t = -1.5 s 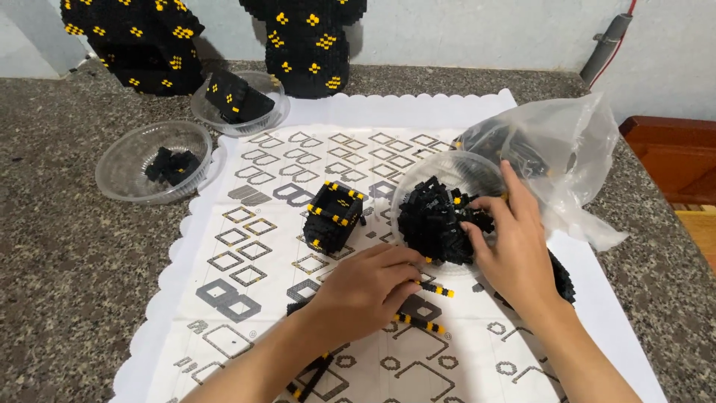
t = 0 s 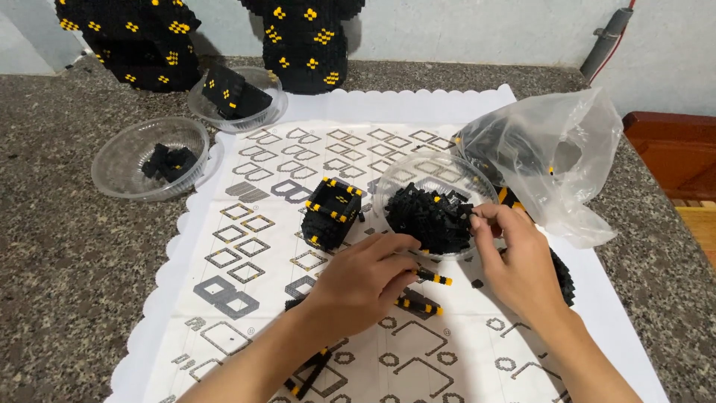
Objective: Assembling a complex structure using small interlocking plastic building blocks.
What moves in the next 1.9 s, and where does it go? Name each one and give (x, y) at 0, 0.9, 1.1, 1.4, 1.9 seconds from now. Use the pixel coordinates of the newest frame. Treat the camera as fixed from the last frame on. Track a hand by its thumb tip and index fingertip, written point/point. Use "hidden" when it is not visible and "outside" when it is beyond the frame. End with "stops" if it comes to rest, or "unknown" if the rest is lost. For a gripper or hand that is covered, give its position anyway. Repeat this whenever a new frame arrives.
black and yellow U-shaped block frame: (418, 290) (421, 293) (421, 293) (426, 276) (406, 254)
small black block: hidden (464, 220) (462, 212) (469, 209) (434, 245)
left hand: (412, 273)/(413, 272) (414, 277)/(415, 275) (414, 277)/(417, 274) (415, 266)/(420, 257) (394, 234)/(400, 229)
right hand: (479, 223)/(472, 225) (473, 227)/(465, 220) (471, 224)/(463, 216) (481, 221)/(471, 209) (452, 258)/(433, 249)

